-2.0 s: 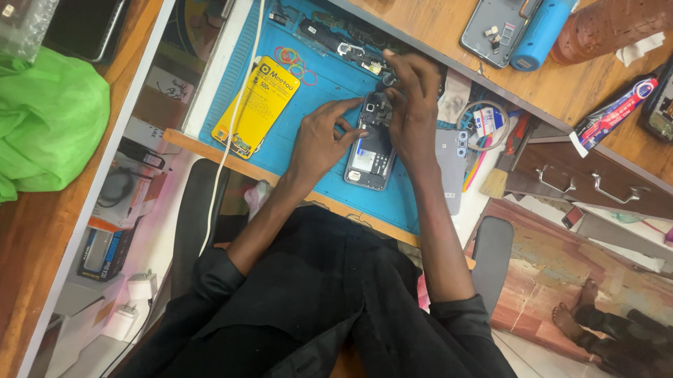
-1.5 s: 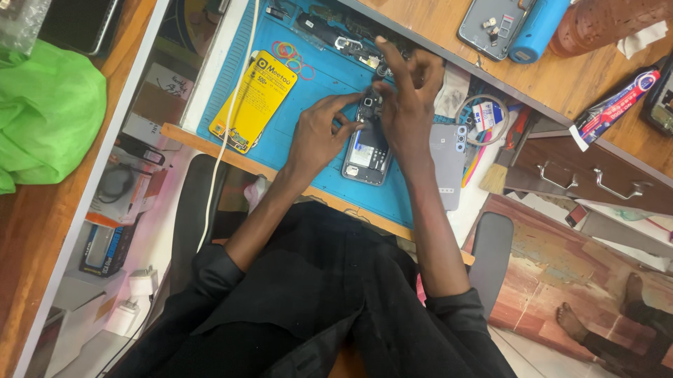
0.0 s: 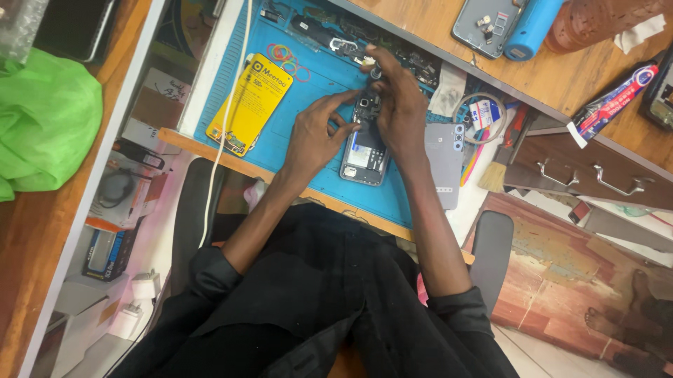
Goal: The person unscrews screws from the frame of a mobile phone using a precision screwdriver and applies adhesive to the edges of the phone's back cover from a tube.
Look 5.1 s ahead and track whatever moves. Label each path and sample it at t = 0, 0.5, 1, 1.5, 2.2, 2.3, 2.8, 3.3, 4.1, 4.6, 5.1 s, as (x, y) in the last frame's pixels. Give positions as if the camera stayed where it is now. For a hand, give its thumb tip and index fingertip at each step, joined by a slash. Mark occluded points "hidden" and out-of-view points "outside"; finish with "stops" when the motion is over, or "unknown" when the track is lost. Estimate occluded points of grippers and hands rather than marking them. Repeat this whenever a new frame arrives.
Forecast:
silver precision screwdriver: (375, 77) (377, 75) (425, 110) (394, 164) (405, 174) (405, 174) (405, 174) (405, 174) (405, 174) (405, 174) (420, 170)
grey phone back cover: (444, 165) (444, 165) (444, 165) (444, 165) (444, 165) (448, 166) (443, 152) (361, 140) (385, 134) (366, 121) (267, 96)
red and blue adhesive tube: (613, 103) (613, 103) (613, 103) (613, 103) (613, 103) (613, 103) (613, 103) (641, 90) (461, 155) (455, 143) (360, 98)
small black tube cap: (663, 57) (663, 57) (663, 57) (663, 57) (663, 57) (663, 57) (663, 57) outside (403, 138) (386, 132) hidden
left hand: (360, 127)/(356, 89) (361, 127)/(357, 96) (358, 115)/(357, 94) (358, 108)/(350, 106) (360, 121)/(345, 134) (357, 124)/(345, 133) (408, 159)/(411, 121) (376, 127)/(392, 118) (418, 147)/(413, 119) (405, 139)/(401, 114) (315, 101)/(301, 78)
right hand: (386, 85)/(372, 45) (380, 82)/(380, 43) (406, 129)/(426, 97) (388, 177)/(409, 165) (446, 179)/(484, 162) (445, 181)/(480, 162) (454, 175)/(458, 163) (569, 129)/(606, 95) (520, 161)/(514, 141) (494, 148)/(469, 126) (417, 178)/(421, 169)

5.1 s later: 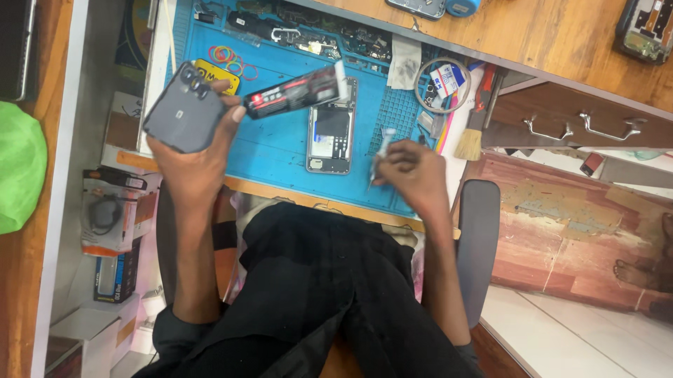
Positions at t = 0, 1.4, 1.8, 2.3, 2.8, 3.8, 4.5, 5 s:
silver precision screwdriver: (382, 153) (388, 92) (380, 74) (420, 112) (483, 97) (506, 98) (382, 157) (376, 172)
grey phone back cover: (185, 109) (235, 146) (245, 165) (258, 160) (265, 168) (265, 168) (251, 168) (238, 162)
red and blue adhesive tube: (294, 92) (267, 130) (271, 133) (277, 135) (282, 137) (282, 136) (273, 136) (282, 137)
left hand: (240, 105)/(220, 84) (278, 138)/(263, 110) (277, 141)/(271, 123) (286, 141)/(280, 118) (285, 142)/(277, 124) (285, 143)/(276, 123) (275, 135)/(263, 118) (271, 133)/(260, 110)
right hand: (380, 163)/(384, 153) (374, 96)/(417, 68) (366, 78)/(418, 51) (409, 114)/(442, 96) (478, 93)/(485, 83) (507, 88)/(509, 87) (375, 164)/(389, 169) (335, 170)/(351, 138)

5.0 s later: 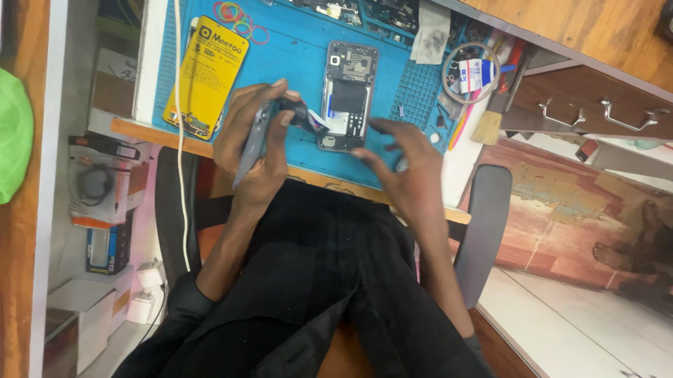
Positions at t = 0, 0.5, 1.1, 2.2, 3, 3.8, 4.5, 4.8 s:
grey phone back cover: (256, 142) (218, 116) (264, 86) (272, 129) (322, 148) (328, 155) stops
red and blue adhesive tube: (305, 117) (307, 143) (429, 131) (453, 118) (410, 147) (378, 161) (384, 159) (392, 156)
left hand: (292, 110)/(282, 83) (279, 118)/(266, 80) (291, 97)/(287, 69) (201, 74)/(277, 62) (248, 95)/(340, 82) (262, 101)/(351, 83) (264, 103)/(348, 82) (263, 102)/(347, 87)
right hand: (355, 155)/(374, 121) (342, 160)/(335, 130) (444, 150)/(442, 136) (483, 95)/(462, 94) (449, 147)/(394, 105) (400, 171)/(376, 118) (411, 173)/(381, 115) (418, 168)/(389, 111)

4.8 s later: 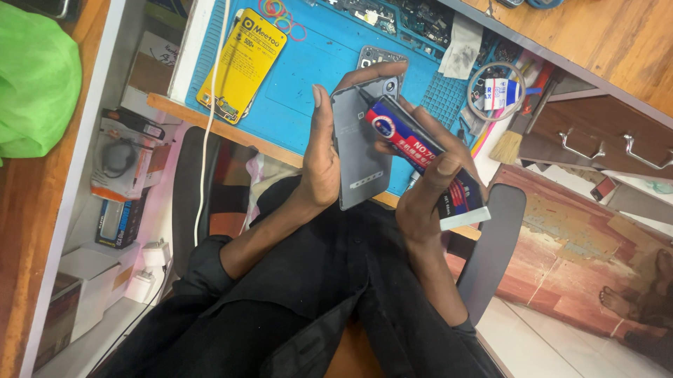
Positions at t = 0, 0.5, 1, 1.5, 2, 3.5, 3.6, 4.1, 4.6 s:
grey phone back cover: (363, 145) (361, 144) (361, 143) (359, 141) (355, 140) (369, 123) (374, 116) (434, 160) (383, 124)
red and blue adhesive tube: (424, 154) (423, 155) (434, 153) (433, 152) (434, 149) (495, 147) (497, 142) (556, 98) (507, 150)
left hand: (308, 89)/(387, 85) (305, 91)/(386, 78) (306, 92)/(387, 79) (304, 93)/(391, 76) (301, 95)/(380, 81) (289, 128)/(345, 41) (300, 144)/(329, 33) (330, 98)/(429, 97) (363, 81)/(429, 62)
right hand: (452, 164)/(423, 113) (451, 169)/(421, 117) (464, 160)/(435, 113) (463, 161)/(436, 111) (462, 158)/(436, 110) (531, 157)/(502, 109) (533, 158)/(503, 109) (591, 120)/(539, 91) (533, 168)/(514, 115)

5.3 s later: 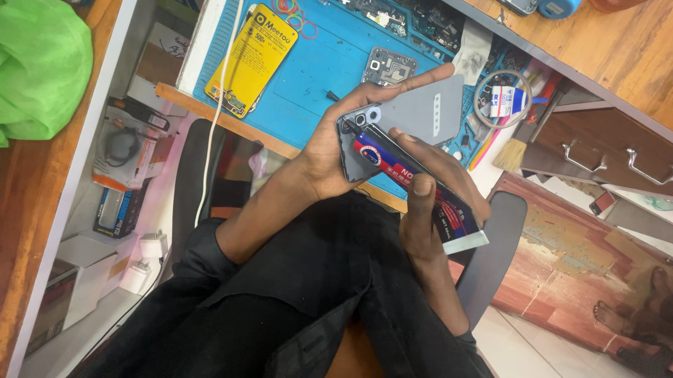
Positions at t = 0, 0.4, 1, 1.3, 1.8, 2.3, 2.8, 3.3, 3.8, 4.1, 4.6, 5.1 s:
red and blue adhesive tube: (416, 184) (413, 185) (416, 181) (419, 181) (417, 178) (426, 173) (421, 174) (428, 171) (434, 169) (432, 169) (436, 168) (443, 164)
left hand: (384, 86)/(442, 76) (385, 89)/(441, 79) (382, 89)/(443, 75) (381, 88)/(438, 78) (377, 87)/(432, 77) (375, 87)/(430, 77) (374, 86)/(429, 76) (371, 85)/(428, 71) (371, 85)/(426, 77) (365, 82)/(426, 71) stops
right hand: (416, 174)/(407, 141) (414, 178)/(401, 144) (421, 168)/(408, 145) (425, 166)/(411, 139) (423, 166)/(410, 143) (433, 159)/(419, 135) (428, 159)/(412, 140) (441, 156)/(420, 132) (448, 161)/(427, 131) (445, 161)/(426, 132) (451, 158)/(429, 131) (459, 154)/(438, 126)

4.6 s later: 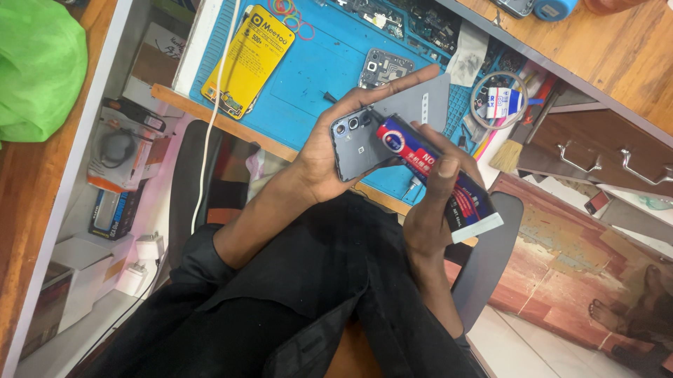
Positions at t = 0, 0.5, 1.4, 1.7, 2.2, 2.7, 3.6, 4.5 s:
red and blue adhesive tube: (435, 170) (442, 166) (442, 167) (441, 165) (455, 161) (452, 163) (465, 157) (468, 153)
right hand: (450, 160)/(429, 133) (459, 156)/(437, 128) (456, 158)/(435, 130) (455, 158)/(436, 128) (470, 156)/(448, 127) (467, 150)/(448, 124) (482, 145)/(462, 120) (487, 143)/(468, 117)

